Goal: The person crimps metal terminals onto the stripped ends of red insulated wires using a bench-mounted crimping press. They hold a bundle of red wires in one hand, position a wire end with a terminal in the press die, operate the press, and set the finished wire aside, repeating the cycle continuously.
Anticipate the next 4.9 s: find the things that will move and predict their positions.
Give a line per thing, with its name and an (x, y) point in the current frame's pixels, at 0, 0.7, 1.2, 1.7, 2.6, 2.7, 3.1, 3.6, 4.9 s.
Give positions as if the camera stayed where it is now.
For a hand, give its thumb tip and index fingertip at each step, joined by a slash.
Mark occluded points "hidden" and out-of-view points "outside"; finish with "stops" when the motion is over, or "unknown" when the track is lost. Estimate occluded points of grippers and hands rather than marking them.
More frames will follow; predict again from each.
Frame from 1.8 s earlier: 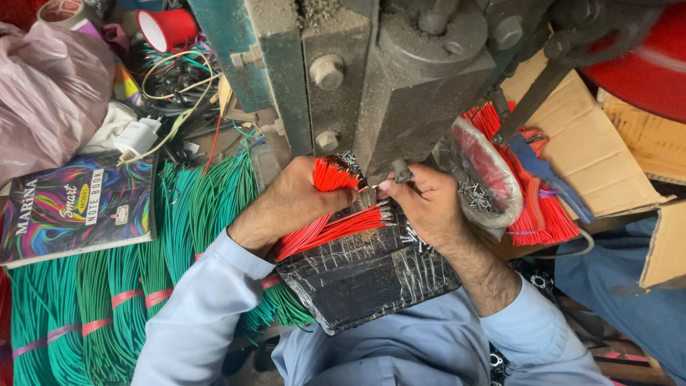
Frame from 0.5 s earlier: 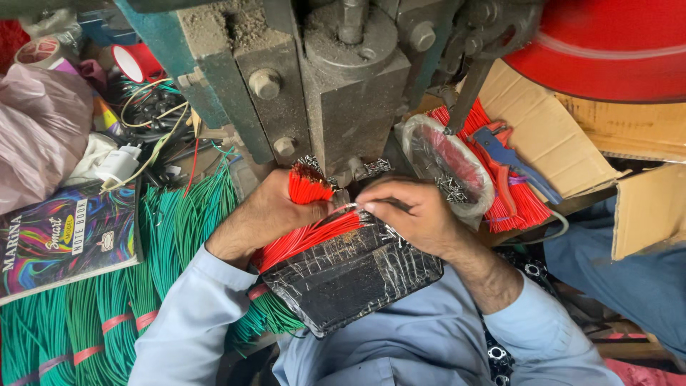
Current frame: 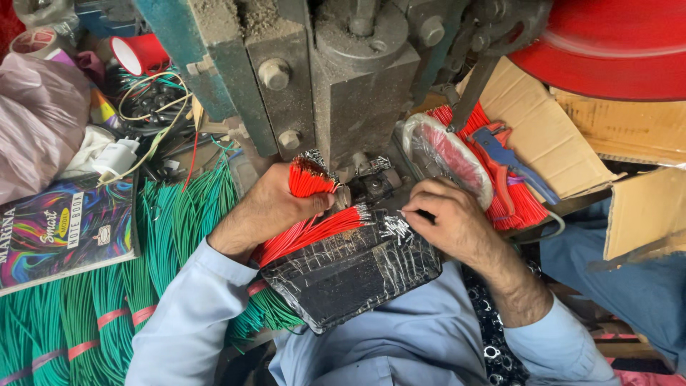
right hand: (408, 214)/(407, 206) (368, 185)/(363, 178) (359, 188)/(357, 186) (369, 200)/(362, 193) (383, 182)/(380, 178) (367, 187)/(364, 181) (360, 189)/(360, 187) (372, 199)/(365, 191) (363, 185)/(358, 182)

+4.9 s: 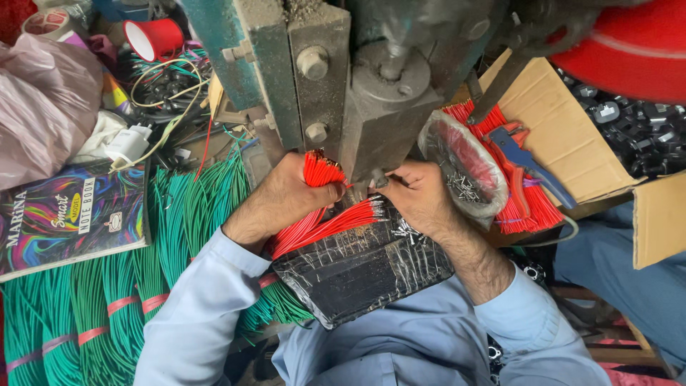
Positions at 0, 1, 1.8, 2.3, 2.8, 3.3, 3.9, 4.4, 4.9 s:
right hand: (374, 181)/(369, 178) (418, 206)/(414, 204) (374, 183)/(371, 183) (380, 193)/(373, 184) (419, 215)/(419, 206) (416, 213)/(418, 204) (393, 181)/(386, 177) (380, 178)/(376, 175) (372, 184)/(370, 180)

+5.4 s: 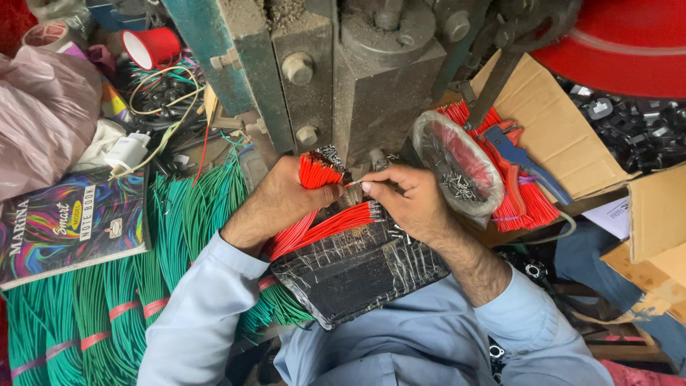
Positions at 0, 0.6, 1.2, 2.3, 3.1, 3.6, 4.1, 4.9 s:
right hand: (368, 188)/(364, 182) (413, 191)/(412, 184) (370, 185)/(367, 182) (409, 208)/(408, 199) (370, 186)/(367, 182) (368, 190)/(365, 184) (404, 222)/(407, 213) (370, 186)/(369, 182)

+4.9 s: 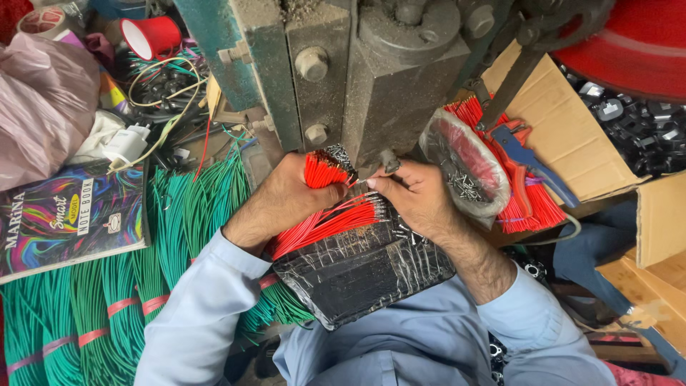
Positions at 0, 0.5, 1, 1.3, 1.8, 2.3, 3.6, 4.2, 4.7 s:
right hand: (373, 184)/(372, 180) (373, 187)/(369, 180) (404, 217)/(402, 209) (409, 186)/(399, 182) (381, 181)/(375, 174) (371, 183)/(370, 181) (408, 225)/(405, 214) (393, 178)/(383, 177) (371, 183)/(367, 179)

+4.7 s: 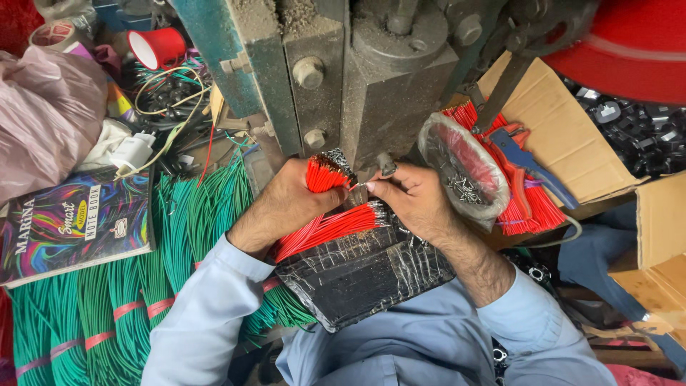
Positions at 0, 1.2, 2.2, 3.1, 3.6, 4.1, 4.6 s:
right hand: (372, 187)/(368, 183) (410, 187)/(400, 183) (373, 181)/(371, 181) (381, 195)/(375, 188) (405, 207)/(403, 202) (379, 180)/(376, 177) (372, 185)/(370, 183)

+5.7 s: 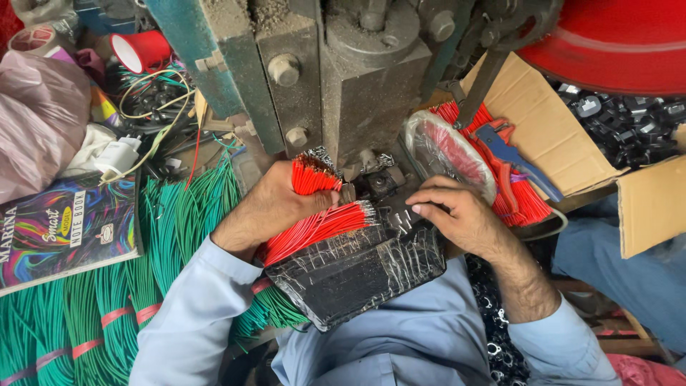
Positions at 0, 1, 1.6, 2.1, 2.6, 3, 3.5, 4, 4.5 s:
right hand: (416, 209)/(410, 201) (370, 182)/(366, 177) (362, 185)/(359, 182) (360, 184)/(357, 181) (420, 221)/(415, 211) (409, 205)/(396, 191) (368, 182)/(365, 177) (363, 185)/(361, 183) (372, 198)/(366, 192)

